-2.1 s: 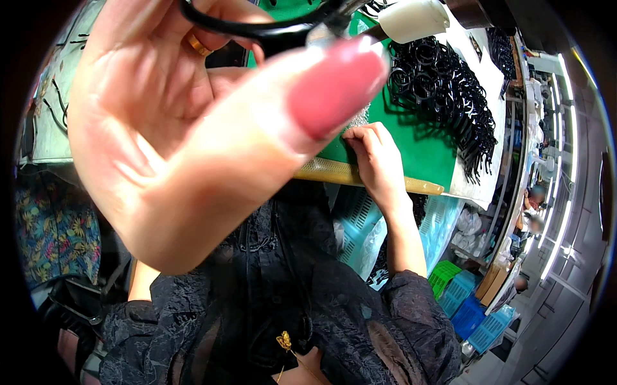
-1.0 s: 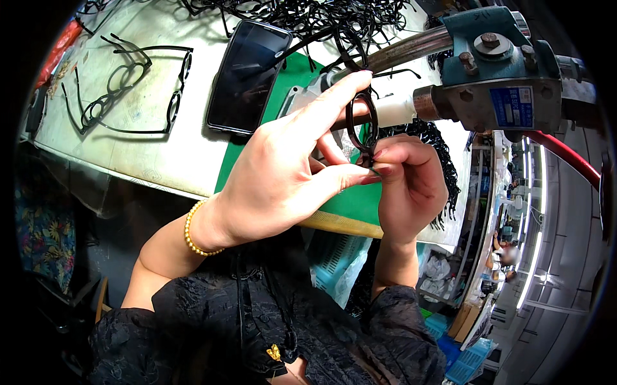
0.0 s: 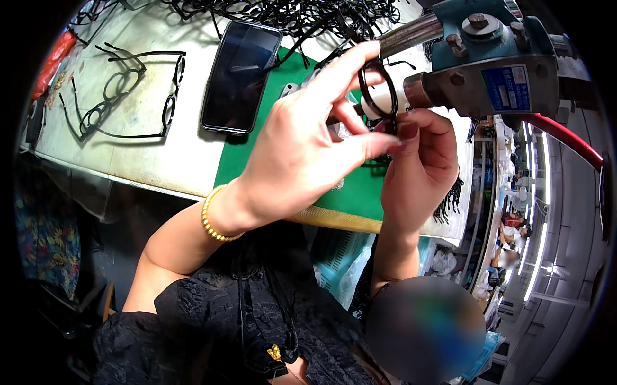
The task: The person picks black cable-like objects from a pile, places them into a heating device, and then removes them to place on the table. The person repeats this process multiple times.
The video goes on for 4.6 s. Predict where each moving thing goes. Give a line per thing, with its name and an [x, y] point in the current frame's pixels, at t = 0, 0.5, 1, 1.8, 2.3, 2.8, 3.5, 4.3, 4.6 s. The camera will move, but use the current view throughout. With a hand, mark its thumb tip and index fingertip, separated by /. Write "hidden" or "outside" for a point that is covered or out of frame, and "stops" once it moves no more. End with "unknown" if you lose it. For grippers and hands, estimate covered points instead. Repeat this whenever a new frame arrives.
black round eyeglass frame: [374, 72] [385, 72] [348, 38] [153, 80] [133, 76] [127, 80] [118, 87] stops
black round eyeglass frame: [172, 94] [172, 94] [172, 94] [172, 94] [172, 94] [176, 76] [261, 170] [250, 191] [258, 195]
red press lever: [571, 140] [566, 137] [560, 135] stops
left hand: [376, 145]/[369, 49] [401, 118]/[366, 48] [334, 125]/[314, 56] [157, 90]/[146, 96] [174, 78]/[158, 66] [75, 74]/[102, 55] [292, 169]/[265, 99] [268, 163]/[265, 125] [277, 170]/[271, 126]

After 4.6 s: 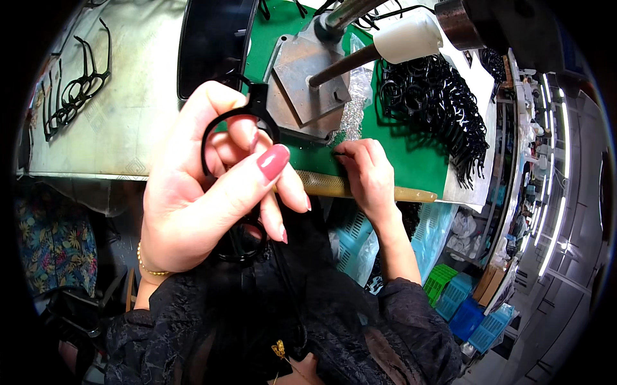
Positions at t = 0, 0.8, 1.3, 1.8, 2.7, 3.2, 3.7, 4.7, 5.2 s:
black round eyeglass frame: [239, 178] [346, 177] [358, 162] [354, 170] [359, 175] [365, 170] stops
left hand: [262, 142]/[253, 85] [359, 170]/[353, 143] [359, 161]/[344, 142] [367, 155]/[350, 142] [376, 166]/[361, 152] [388, 164]/[375, 146] [386, 157]/[368, 144] [377, 166]/[375, 144] [381, 169]/[375, 146]
right hand: [343, 155]/[344, 150] [375, 113]/[376, 114] [370, 100]/[373, 98] [377, 100]/[385, 87] [377, 109]/[384, 103] [394, 104]/[399, 93] [392, 97]/[390, 89] [385, 112]/[396, 82] [392, 110]/[398, 87]

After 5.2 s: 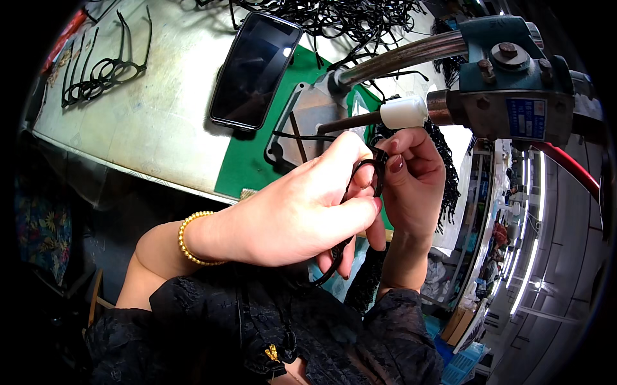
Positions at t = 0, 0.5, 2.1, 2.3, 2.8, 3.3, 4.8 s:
black round eyeglass frame: [353, 207] [373, 207] [395, 132] [282, 128] [270, 126] [345, 119] [375, 80]
red press lever: [572, 167] [572, 167] [554, 162] [535, 165] stops
left hand: [376, 200]/[371, 185] [396, 198]/[388, 183] [410, 116]/[400, 107] [281, 30]/[316, 94] [227, 85]/[268, 46] [364, 213]/[340, 63] [361, 169]/[377, 76]
right hand: [386, 160]/[391, 143] [409, 153]/[410, 141] [515, 203]/[530, 177] [352, 193]/[350, 182] [334, 200]/[337, 193] [329, 195]/[333, 189] [393, 146]/[391, 138]

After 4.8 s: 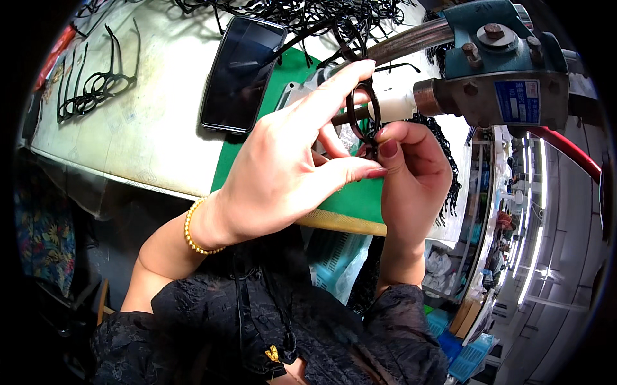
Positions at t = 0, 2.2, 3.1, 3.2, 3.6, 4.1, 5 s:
black round eyeglass frame: [359, 75] [393, 74] [206, 100] [183, 103] [118, 102] [102, 90] hidden
red press lever: [569, 150] [555, 176] [541, 124] stops
left hand: [351, 166]/[361, 70] [411, 122]/[381, 52] [202, 128]/[206, 96] [188, 124]/[190, 93] [132, 98]/[136, 82] [123, 90]/[115, 78] [325, 2]/outside
right hand: [381, 141]/[379, 133] [530, 324]/[568, 299] [387, 198]/[391, 191] [386, 197]/[390, 190] [390, 191]/[394, 184] [388, 195]/[391, 188] [372, 203]/[371, 193]

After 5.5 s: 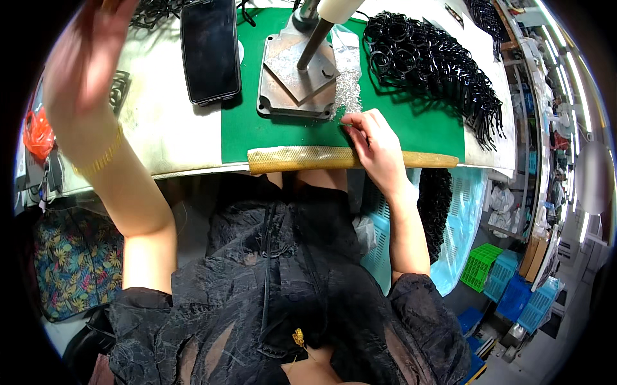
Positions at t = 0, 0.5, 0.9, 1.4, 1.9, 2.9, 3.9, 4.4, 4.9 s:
black round eyeglass frame: hidden [160, 127] [299, 126] [342, 115] [324, 116] [328, 121] [341, 122] stops
right hand: [350, 130]/[350, 123] [348, 128]/[349, 122] [351, 111]/[353, 110] [347, 55]/[347, 47] [338, 46]/[337, 42] [342, 57]/[339, 35] [352, 60]/[351, 36] [358, 58]/[355, 34] [358, 57]/[353, 35]

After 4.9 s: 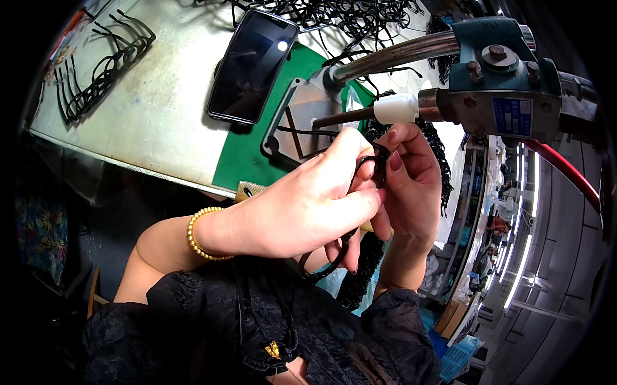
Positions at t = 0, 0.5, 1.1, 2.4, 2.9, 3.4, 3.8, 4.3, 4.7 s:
black round eyeglass frame: [353, 202] [352, 202] [357, 202] [400, 150] [353, 125] [328, 109] [376, 79] [376, 76] [379, 75]
red press lever: [567, 168] [567, 168] [567, 168] [544, 163] [551, 164] [559, 166] [564, 167] stops
left hand: [376, 193]/[375, 175] [375, 192]/[372, 173] [382, 193]/[379, 174] [414, 135]/[401, 111] [349, 170]/[351, 106] [340, 175]/[360, 75] [368, 176]/[374, 69] [365, 172]/[380, 75] [368, 169]/[383, 70]
right hand: [383, 157]/[386, 136] [385, 156]/[386, 134] [391, 155]/[392, 130] [567, 248]/[594, 238] [332, 185]/[331, 180] [320, 184]/[321, 179] [394, 161]/[389, 153] [392, 152]/[396, 143] [394, 145]/[396, 137]

